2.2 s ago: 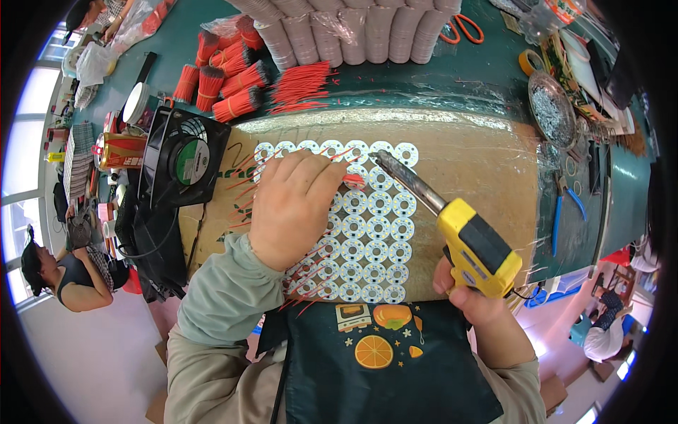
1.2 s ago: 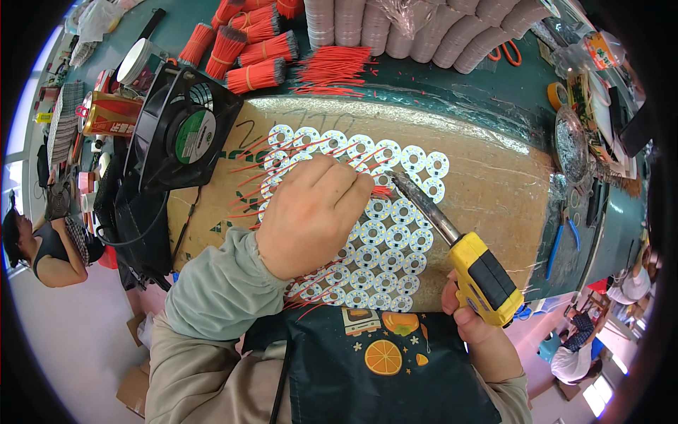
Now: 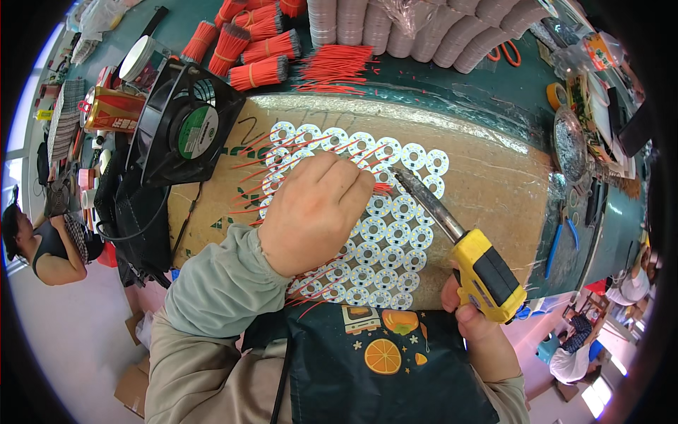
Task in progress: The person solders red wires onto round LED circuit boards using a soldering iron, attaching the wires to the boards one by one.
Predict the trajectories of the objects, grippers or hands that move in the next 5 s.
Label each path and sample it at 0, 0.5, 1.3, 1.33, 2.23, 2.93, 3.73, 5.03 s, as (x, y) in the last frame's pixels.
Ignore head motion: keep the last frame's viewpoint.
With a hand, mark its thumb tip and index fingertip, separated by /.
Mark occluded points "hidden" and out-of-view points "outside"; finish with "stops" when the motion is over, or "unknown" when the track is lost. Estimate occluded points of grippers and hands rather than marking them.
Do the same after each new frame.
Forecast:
yellow soldering iron: (477, 260) (486, 263) (474, 269) (474, 269) (474, 268) (469, 270) (478, 269) (455, 277)
small bunch of red wires: (380, 188) (386, 195) (386, 194) (385, 194) (386, 196) (386, 194) (375, 201) (358, 207)
left hand: (349, 198)/(367, 178) (346, 199)/(373, 178) (352, 205)/(374, 189) (352, 205)/(374, 189) (349, 204)/(373, 188) (353, 202)/(374, 188) (339, 210)/(365, 194) (329, 220)/(346, 204)
right hand: (452, 308)/(450, 292) (466, 315)/(459, 297) (449, 316)/(449, 291) (449, 315)/(449, 293) (448, 314)/(447, 291) (443, 313)/(446, 301) (451, 315)/(450, 295) (424, 332)/(434, 288)

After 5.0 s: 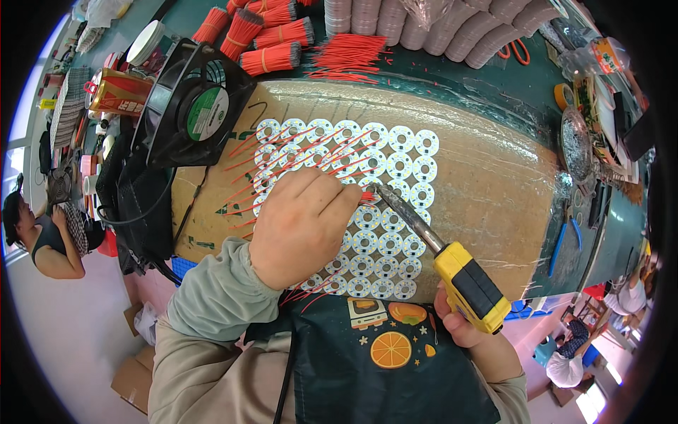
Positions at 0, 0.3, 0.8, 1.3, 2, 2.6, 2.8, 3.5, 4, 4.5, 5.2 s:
yellow soldering iron: (460, 271) (460, 272) (459, 273) (462, 273) (473, 273) (471, 283) (472, 283) (464, 281) (461, 281) (475, 280) (476, 274)
small bunch of red wires: (366, 196) (367, 197) (368, 196) (367, 196) (369, 195) (375, 208) (374, 206) (374, 204) stops
left hand: (336, 208)/(355, 192) (340, 210)/(354, 193) (337, 207)/(356, 191) (337, 208)/(356, 192) (338, 207)/(356, 191) (341, 221)/(360, 198) (339, 220)/(362, 196) (340, 219)/(362, 196) (341, 219)/(362, 198) (341, 219)/(363, 197) (341, 207)/(361, 190)
right hand: (427, 325)/(438, 281) (426, 325)/(436, 283) (428, 323)/(435, 295) (430, 319)/(438, 311) (448, 330)/(444, 309) (451, 339)/(443, 304) (447, 343)/(441, 295) (427, 336)/(439, 290) (426, 329)/(435, 294) (444, 323)/(448, 318) (448, 321)/(443, 299)

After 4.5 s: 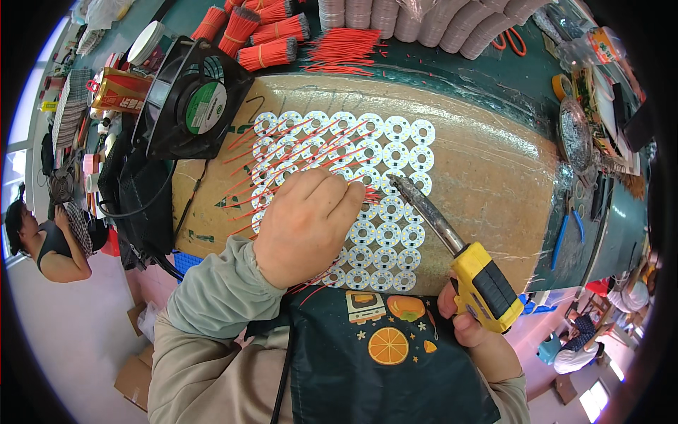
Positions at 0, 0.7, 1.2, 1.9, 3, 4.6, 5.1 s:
yellow soldering iron: (476, 271) (476, 266) (480, 267) (458, 279) (460, 279) (461, 273) (458, 273)
small bunch of red wires: (370, 194) (370, 189) (333, 210) (358, 209) (357, 206) (367, 206) (366, 205)
left hand: (338, 209)/(359, 187) (338, 197)/(357, 180) (305, 224)/(320, 199) (329, 224)/(347, 204) (327, 222)/(345, 200) (343, 218)/(358, 203) (343, 216)/(357, 200)
right hand: (444, 315)/(448, 311) (448, 313)/(443, 291) (453, 311)/(451, 290) (435, 327)/(429, 294) (429, 325)/(433, 306) (432, 319)/(440, 313) (429, 318)/(434, 302)

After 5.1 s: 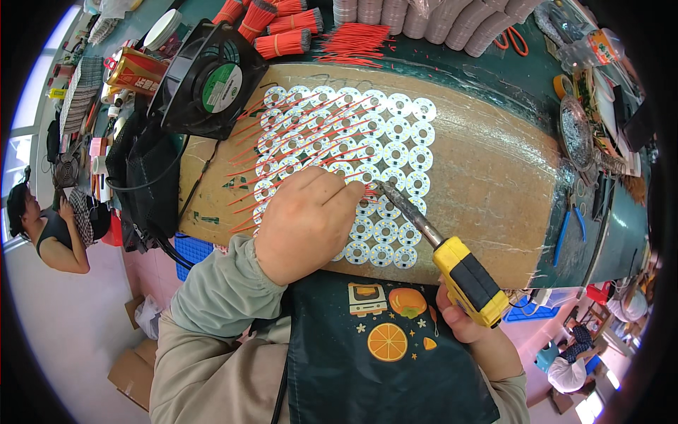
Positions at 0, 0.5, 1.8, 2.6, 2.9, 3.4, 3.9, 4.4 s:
yellow soldering iron: (459, 266) (457, 267) (463, 268) (473, 259) (464, 279) (449, 293) (458, 283) (458, 283)
small bunch of red wires: (369, 192) (369, 193) (369, 191) (371, 190) (338, 206) (359, 215) stops
left hand: (345, 203)/(360, 187) (346, 202)/(359, 187) (346, 203)/(360, 186) (348, 197)/(361, 185) (314, 213)/(328, 199) (333, 228)/(350, 210) stops
right hand: (430, 312)/(435, 296) (429, 311)/(436, 297) (430, 314)/(437, 298) (446, 312)/(444, 295) (429, 335)/(437, 302) (420, 337)/(431, 292) (427, 334)/(440, 311) (428, 333)/(440, 308)

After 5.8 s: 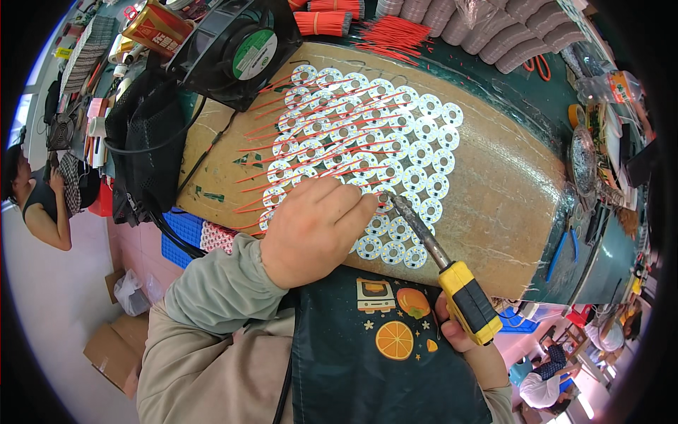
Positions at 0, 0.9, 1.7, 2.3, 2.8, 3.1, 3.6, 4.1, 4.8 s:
yellow soldering iron: (460, 284) (464, 283) (463, 291) (453, 296) (451, 295) (457, 296) (455, 293) (458, 294) (473, 289)
small bunch of red wires: (379, 205) (382, 204) (375, 227) (375, 223) (376, 222) (376, 222) (376, 221) (370, 218) (361, 213)
left hand: (348, 217)/(368, 202) (350, 219)/(371, 202) (341, 236)/(366, 221) (346, 233)/(367, 219) stops
right hand: (427, 331)/(436, 310) (436, 329)/(446, 317) (441, 336)/(439, 314) (426, 343)/(436, 312) (422, 344)/(434, 310) (432, 342)/(437, 309) (433, 342)/(437, 310) (441, 341)/(437, 310) (449, 333)/(451, 321)

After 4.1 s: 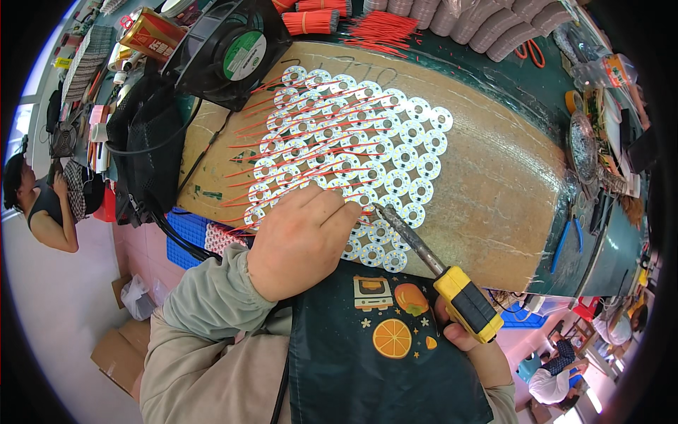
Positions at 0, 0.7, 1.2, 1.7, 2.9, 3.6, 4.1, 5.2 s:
yellow soldering iron: (456, 286) (471, 282) (481, 278) (464, 278) (455, 275) (464, 281) stops
small bunch of red wires: (359, 210) (349, 205) (377, 168) (370, 200) (372, 200) (372, 203) (373, 217) (367, 211)
panel of round white LED boards: (346, 165) (346, 164) (368, 133) stops
right hand: (437, 336)/(434, 304) (447, 327)/(450, 315) (455, 323)/(451, 307) (439, 323)/(443, 312) (428, 321)/(438, 311) (437, 324)/(449, 319) (433, 329)/(446, 319) (439, 328)/(448, 320)

